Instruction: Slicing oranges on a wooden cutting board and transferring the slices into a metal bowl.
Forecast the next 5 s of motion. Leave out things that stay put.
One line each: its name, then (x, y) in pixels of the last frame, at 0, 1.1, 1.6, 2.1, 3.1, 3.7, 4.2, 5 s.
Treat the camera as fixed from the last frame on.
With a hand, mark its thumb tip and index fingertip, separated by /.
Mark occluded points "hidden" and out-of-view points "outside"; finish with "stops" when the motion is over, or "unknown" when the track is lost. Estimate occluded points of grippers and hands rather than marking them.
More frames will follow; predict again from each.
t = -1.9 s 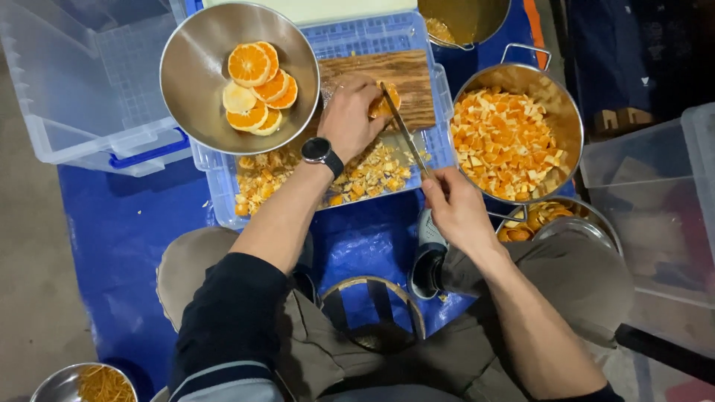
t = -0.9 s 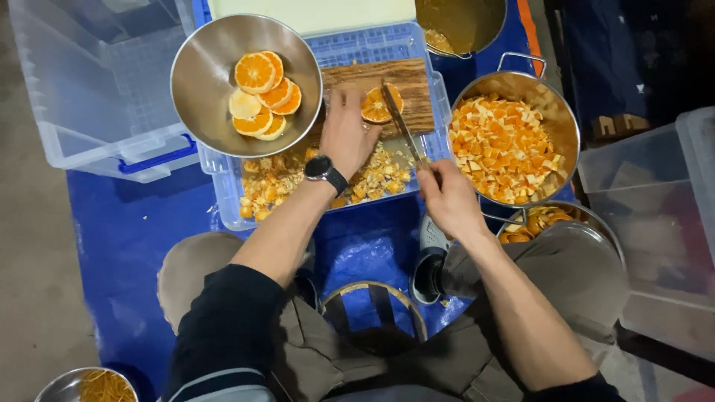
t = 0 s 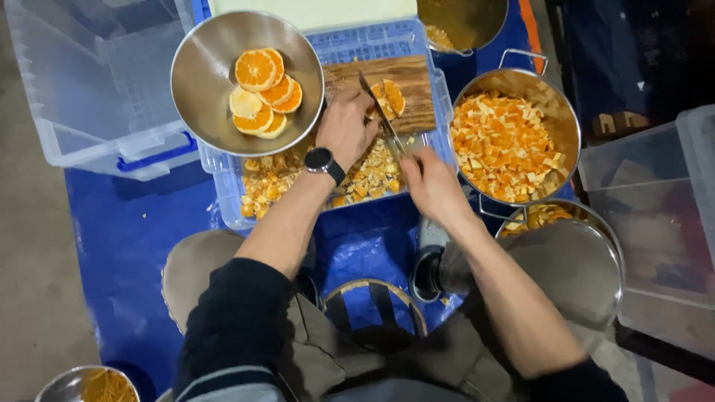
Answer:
knife with wooden handle: (392, 132) (424, 176) (529, 171) (485, 160) (560, 148) (415, 143) (394, 172) (439, 146)
wide orange slice: (255, 69) (255, 69) (255, 69) (255, 69) (255, 69) (261, 67) (253, 67) (390, 103)
left hand: (375, 121)/(371, 108) (385, 87)/(392, 75) (512, 68)/(523, 54) (433, 86)/(444, 72) (502, 102)/(505, 83) (280, 82)/(241, 47) (276, 79)/(239, 55) (390, 124)/(387, 76)
right hand: (398, 165)/(404, 164) (426, 172)/(420, 185) (537, 174)/(525, 179) (499, 173)/(484, 183) (567, 165)/(556, 174) (429, 169)/(438, 157) (423, 195)/(416, 176) (452, 182)/(451, 171)

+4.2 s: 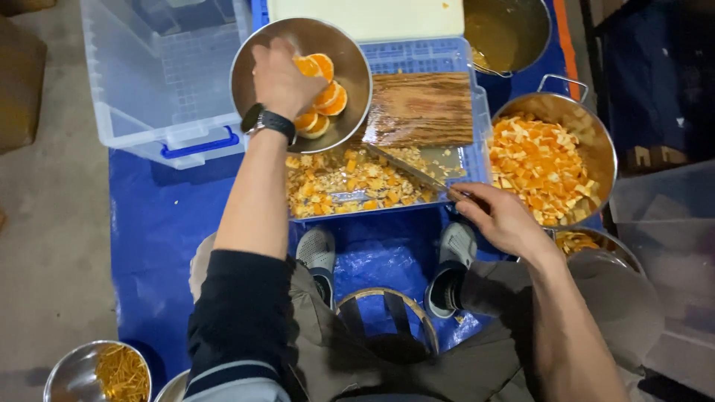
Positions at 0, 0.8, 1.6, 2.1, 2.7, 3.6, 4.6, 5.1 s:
knife with wooden handle: (430, 181) (477, 160) (449, 163) (449, 169) (434, 147) (485, 181) (453, 157) (447, 150)
wide orange slice: (305, 69) (435, 114) (427, 117) (426, 119) (425, 119) (428, 125) (434, 121) (435, 122)
left hand: (327, 82)/(296, 56) (431, 134)/(434, 88) (420, 136)/(421, 116) (421, 135)/(420, 117) (415, 138)/(412, 125) (406, 133)/(431, 112) (425, 133)/(427, 117) (428, 135)/(425, 124)
right hand: (458, 205)/(451, 187) (487, 197)/(486, 186) (461, 198)/(458, 194) (460, 207)/(458, 203) (438, 175)/(439, 173) (504, 216)/(492, 219) (466, 193)/(462, 194) (452, 185)/(453, 182)

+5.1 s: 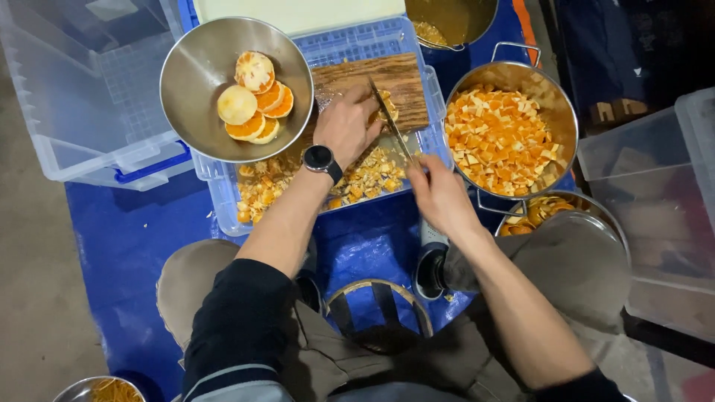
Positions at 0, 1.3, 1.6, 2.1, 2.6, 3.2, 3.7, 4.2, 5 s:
knife with wooden handle: (399, 136) (427, 166) (431, 177) (440, 152) (400, 144) (387, 136) (408, 138) (439, 132) (424, 173)
wide orange slice: (385, 107) (374, 104) (374, 104) (374, 104) (380, 102) (379, 101) (381, 102) (386, 96) (388, 88)
left hand: (381, 122)/(376, 111) (388, 114)/(370, 126) (389, 136)/(382, 130) (360, 152)/(362, 149) (368, 128)/(363, 110) (370, 121)/(364, 112) (371, 125)/(363, 105) (368, 100)/(369, 73) (393, 80)/(394, 69)
right hand: (407, 171)/(410, 167) (446, 193)/(438, 196) (457, 203)/(440, 203) (457, 183)/(449, 182) (420, 180)/(419, 175) (396, 168)/(402, 164) (422, 176)/(421, 172) (455, 158)/(444, 157) (428, 172)/(417, 181)

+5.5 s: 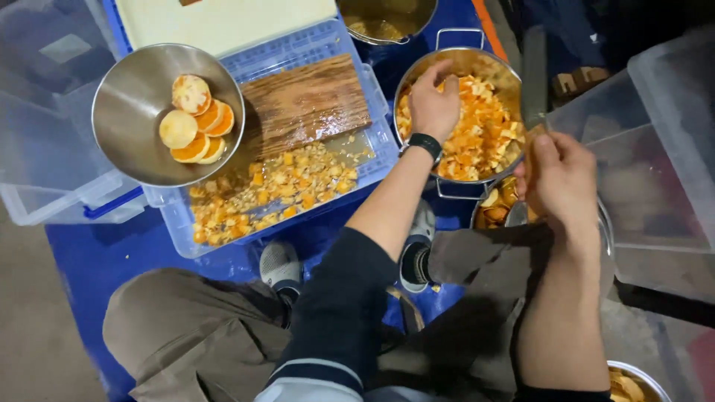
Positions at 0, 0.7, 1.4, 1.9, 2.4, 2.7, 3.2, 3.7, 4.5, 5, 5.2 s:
knife with wooden handle: (536, 121) (334, 140) (331, 182) (354, 144) (335, 152) (324, 145) (326, 149) (324, 170) (322, 173) (374, 149) (372, 149)
orange end slice with pale pith: (178, 128) (180, 106) (184, 74) (314, 110) (307, 115) (306, 116) (306, 117) (304, 117) (305, 118) (315, 116) (318, 117)
left hand: (451, 76)/(451, 62) (193, 124)/(160, 95) (187, 79)/(161, 47) (304, 108)/(293, 101) (302, 114)/(287, 113) (301, 115)/(289, 115) (299, 115)/(290, 115) (287, 119)/(285, 117) (288, 120)/(279, 114) (302, 129)/(323, 106) (306, 131)/(320, 114)
right hand: (539, 136)/(522, 143) (355, 170)/(360, 157) (357, 196)/(353, 177) (371, 170)/(368, 167) (360, 187)/(361, 180) (342, 182)/(349, 173) (339, 184)/(345, 176) (344, 205)/(349, 197) (350, 225)/(356, 216) (402, 184)/(400, 182) (393, 182)/(394, 181)

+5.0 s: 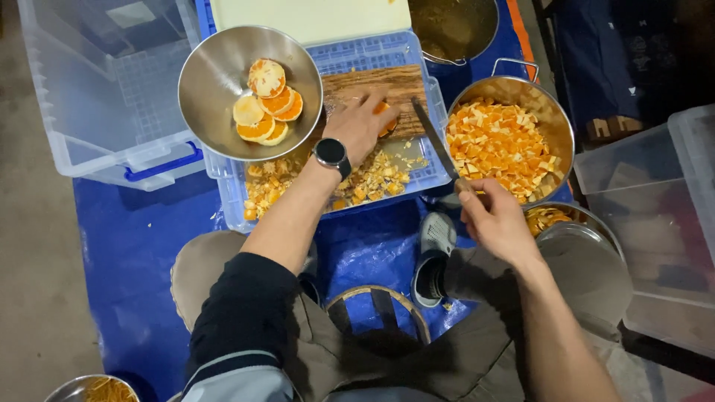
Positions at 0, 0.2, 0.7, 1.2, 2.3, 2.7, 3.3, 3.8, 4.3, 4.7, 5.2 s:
knife with wooden handle: (444, 156) (439, 156) (409, 136) (412, 128) (395, 128) (403, 146) (395, 150) (393, 152) (431, 125) (431, 148) (443, 167)
orange end slice with pale pith: (384, 117) (384, 118) (385, 112) (384, 110) (389, 109) (388, 110) (388, 107) (386, 107) (390, 103) (399, 98) (415, 76)
left hand: (371, 127)/(396, 109) (371, 130)/(387, 116) (385, 135)/(376, 110) (389, 126)/(380, 114) (387, 122)/(378, 115) (384, 123)/(381, 113) (374, 127)/(370, 115) (372, 125)/(369, 116) (370, 114)/(371, 99) (399, 89)/(393, 78) (421, 70)/(418, 62)
right hand: (468, 193)/(462, 192) (456, 191)/(454, 191) (416, 170)/(417, 167) (421, 160)/(421, 156) (397, 159)/(403, 152) (413, 181)/(415, 177) (405, 187)/(410, 182) (398, 186)/(403, 178) (439, 164)/(444, 158) (440, 169)/(435, 171) (450, 171)/(440, 175)

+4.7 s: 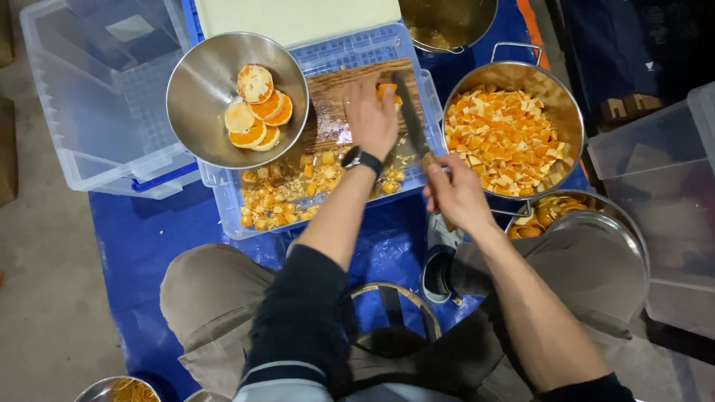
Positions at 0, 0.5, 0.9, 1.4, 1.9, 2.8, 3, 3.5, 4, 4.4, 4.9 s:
knife with wooden handle: (421, 145) (432, 165) (584, 126) (416, 172) (598, 139) (550, 131) (491, 131) (426, 147) (419, 143) (423, 137) (384, 146)
orange end slice with pale pith: (388, 95) (402, 71) hidden hidden hidden hidden hidden hidden hidden hidden hidden
orange end slice with mottled pith: (255, 84) (255, 84) (255, 84) (255, 84) (255, 84) (255, 84) (255, 84) (261, 81) (314, 59) (362, 109) (360, 109)
left hand: (387, 86)/(381, 75) (408, 65)/(404, 57) (527, 88)/(534, 83) (372, 107)/(370, 96) (503, 98)/(511, 96) (228, 75)/(230, 70) (202, 90)/(212, 77) (267, 99)/(245, 76) (308, 59)/(302, 56) (362, 107)/(349, 98) (356, 110)/(341, 103)
right hand: (432, 167)/(428, 169) (439, 169)/(431, 173) (587, 148)/(573, 153) (433, 182)/(421, 186) (610, 159)/(590, 165) (562, 149)/(552, 153) (507, 152)/(501, 161) (445, 167)/(442, 173) (432, 164)/(433, 162) (441, 165)/(440, 162) (399, 187)/(404, 181)

